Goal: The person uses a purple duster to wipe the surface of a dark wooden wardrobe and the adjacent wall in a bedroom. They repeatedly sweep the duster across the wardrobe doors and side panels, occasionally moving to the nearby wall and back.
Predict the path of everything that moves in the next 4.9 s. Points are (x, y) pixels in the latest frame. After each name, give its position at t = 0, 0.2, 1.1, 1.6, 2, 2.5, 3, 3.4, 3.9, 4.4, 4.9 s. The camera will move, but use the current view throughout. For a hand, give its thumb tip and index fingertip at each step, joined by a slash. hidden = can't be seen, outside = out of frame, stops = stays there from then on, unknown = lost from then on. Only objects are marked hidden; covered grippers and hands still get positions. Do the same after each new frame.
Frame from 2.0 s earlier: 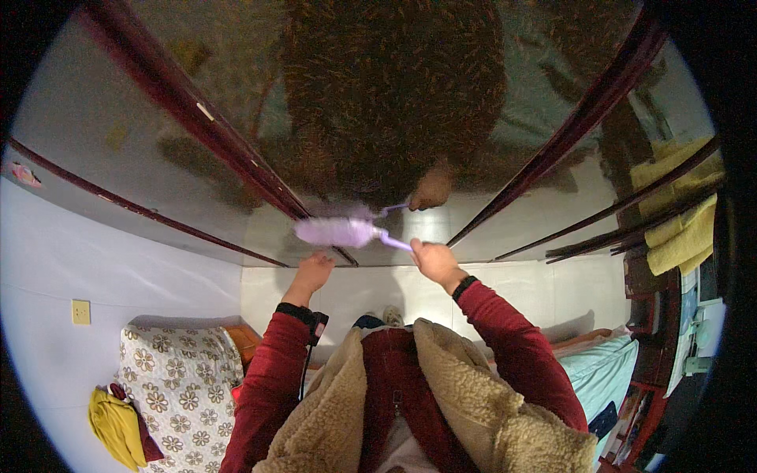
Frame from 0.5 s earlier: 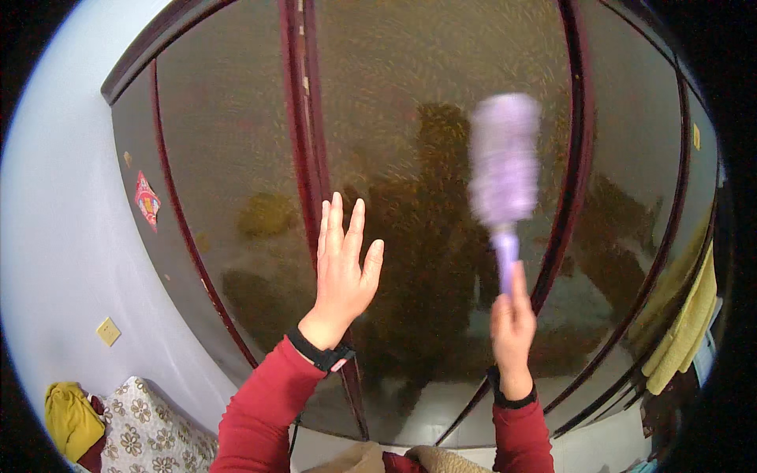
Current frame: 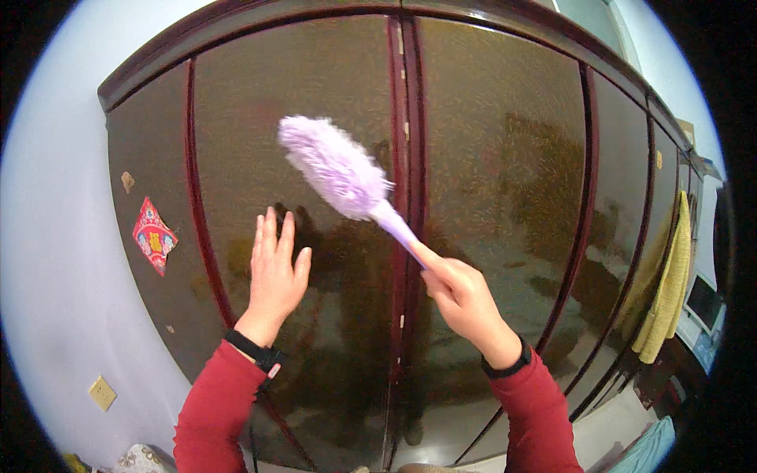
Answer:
purple duster: (364, 199) (352, 112) (310, 65) (321, 348) (408, 143) (386, 370) (314, 372) (331, 371) (309, 412) (401, 329) (370, 444)
left hand: (305, 252)/(288, 215) (275, 248)/(262, 215) (244, 255)/(217, 226) (243, 286)/(226, 258) (289, 293)/(278, 258) (295, 316)/(289, 285) (252, 315)/(237, 290) (269, 369)/(258, 349) (259, 387)/(242, 369) (316, 401)/(318, 394) (291, 392)/(285, 381)
right hand: (430, 279)/(420, 243) (404, 183)/(396, 148) (347, 139)/(343, 113) (379, 335)/(359, 327) (445, 224)/(444, 198) (448, 369)/(432, 358) (366, 404)/(352, 382) (386, 391)/(378, 374) (355, 430)/(349, 421) (452, 363)/(447, 344) (396, 450)/(395, 449)

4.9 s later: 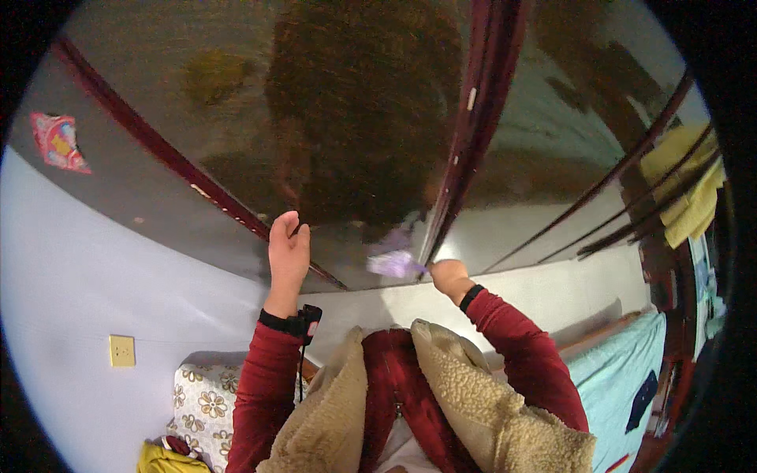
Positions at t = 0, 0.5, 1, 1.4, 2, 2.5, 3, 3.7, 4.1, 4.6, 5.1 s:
purple duster: (407, 266) outside hidden hidden hidden (117, 198) hidden (270, 268) (149, 156) (293, 266) (223, 143)
left hand: (304, 227)/(293, 213) (165, 137)/(129, 114) (82, 82)/(60, 67) (75, 95)/(63, 74) (72, 193)/(61, 195) (76, 215)/(65, 203) (72, 207)/(60, 188) (203, 241)/(205, 244) (183, 262)/(185, 262) (235, 259)/(233, 262) (255, 237)/(238, 234)
right hand: (437, 273)/(434, 271) (445, 48)/outside unknown

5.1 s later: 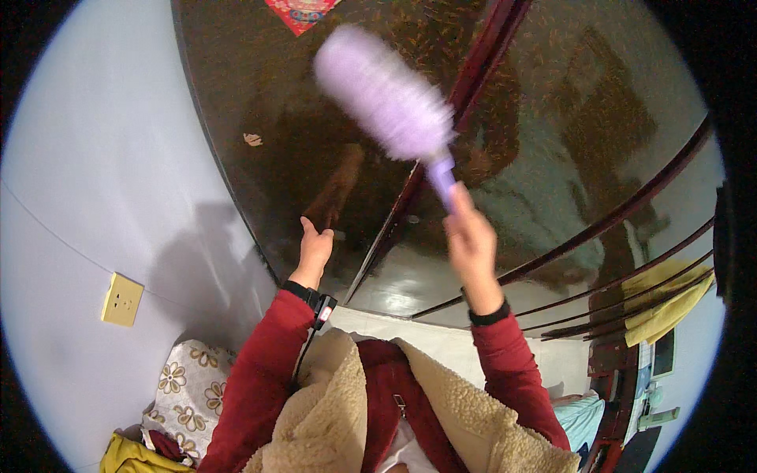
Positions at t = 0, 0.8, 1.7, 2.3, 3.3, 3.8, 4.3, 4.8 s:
purple duster: (420, 136) (637, 113) (459, 267) (444, 282) (430, 251) (516, 1) hidden hidden
left hand: (326, 230)/(299, 217) (379, 207)/(344, 170) (397, 259)/(383, 236) (427, 226)/(409, 184) (367, 199)/(336, 158) (246, 139)/(197, 103) unknown
right hand: (449, 225)/(453, 193) (598, 195)/(617, 170) (505, 285)/(495, 275) (483, 303)/(472, 292) (483, 273)/(470, 258) (537, 145)/(553, 102) (98, 225)/(51, 178) unknown

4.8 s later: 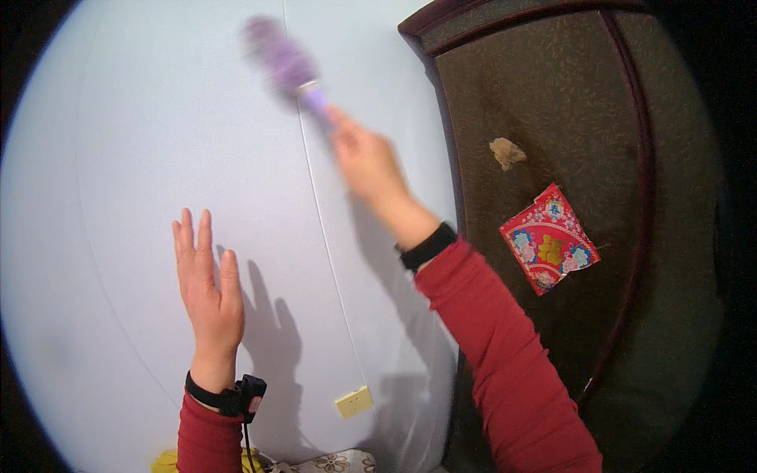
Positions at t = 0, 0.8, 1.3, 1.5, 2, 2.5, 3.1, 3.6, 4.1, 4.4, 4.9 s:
purple duster: (300, 77) (392, 252) (346, 354) (419, 324) (359, 403) (367, 272) (293, 68) (77, 177) (91, 405) (82, 318) (188, 289)
left hand: (225, 255)/(207, 213) (318, 312)/(288, 280) unknown
right hand: (343, 141)/(333, 115) (411, 317)/(412, 291) (405, 383)/(406, 358) (419, 379)/(419, 359) (408, 411)/(405, 394) (403, 334)/(401, 306) (303, 128)/(301, 111) (135, 166)/(126, 156) (124, 389)/(110, 391) (153, 328)/(123, 322) (269, 341)/(230, 331)

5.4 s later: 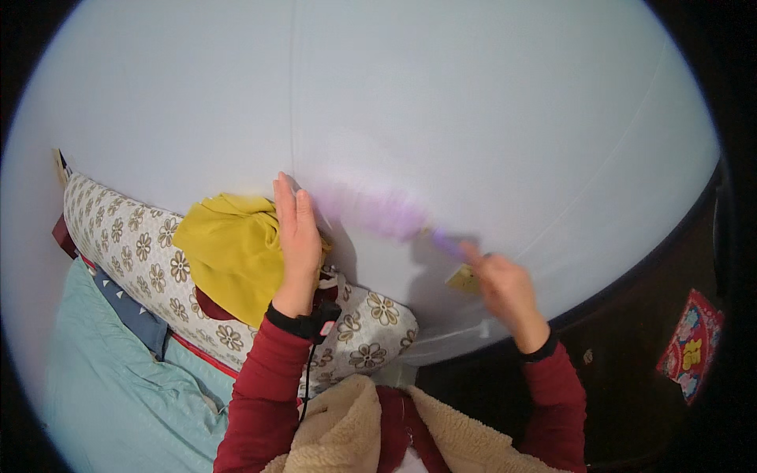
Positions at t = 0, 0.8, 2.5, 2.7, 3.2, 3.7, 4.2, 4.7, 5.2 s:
purple duster: (405, 221) (466, 265) (548, 135) (640, 237) (543, 255) (450, 299) (454, 290) (420, 303) (487, 322)
left hand: (300, 194)/(281, 177) (373, 212)/(349, 173) (475, 190)/(459, 129) (477, 212)/(474, 158) (447, 256)/(441, 211) (410, 283)/(407, 273) (397, 291)/(392, 283) (366, 286)/(358, 272) (391, 302)/(387, 290)
right hand: (489, 272)/(475, 247) (533, 303)/(530, 280) (563, 218)/(568, 186) (591, 262)/(600, 255) (513, 302)/(533, 285) (484, 331)/(479, 313) (475, 333)/(475, 317) (461, 337)/(458, 322) (480, 358)/(478, 355)

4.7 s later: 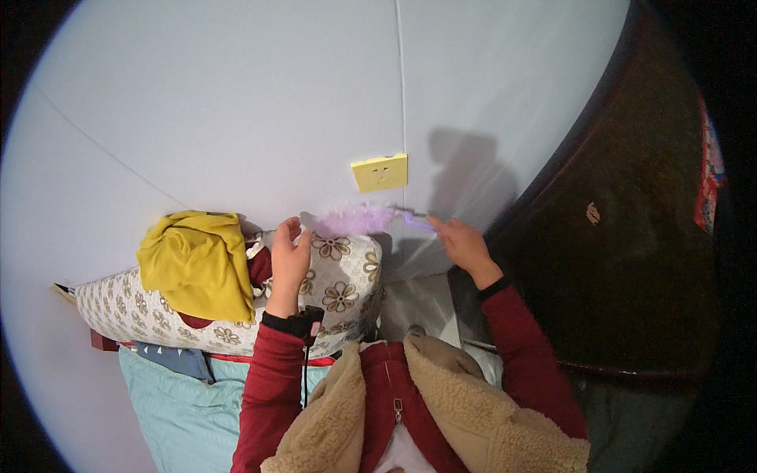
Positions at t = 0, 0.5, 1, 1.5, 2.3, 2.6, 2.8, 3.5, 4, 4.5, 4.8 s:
purple duster: (380, 218) (472, 205) (503, 187) (485, 195) (417, 261) (415, 245) (423, 226) (414, 259) (417, 257) (406, 251) (407, 243)
left hand: (306, 230)/(296, 220) (337, 233)/(331, 223) (380, 228)/(375, 214) (375, 241)/(369, 224) (384, 256)/(380, 243) (382, 249)/(378, 239) (386, 251)/(382, 241) (409, 281)/(390, 270) (397, 283)/(377, 272) (382, 285)/(379, 276) (354, 286)/(357, 279)
right hand: (441, 235)/(432, 220) (481, 247)/(479, 244) (463, 211)/(456, 211) (433, 210)/(424, 213) (418, 275)/(416, 284) (454, 271)/(446, 254) (481, 236)/(475, 230) (444, 260)/(441, 257) (445, 259)/(445, 254) (456, 293)/(448, 281) (451, 310)/(446, 291)

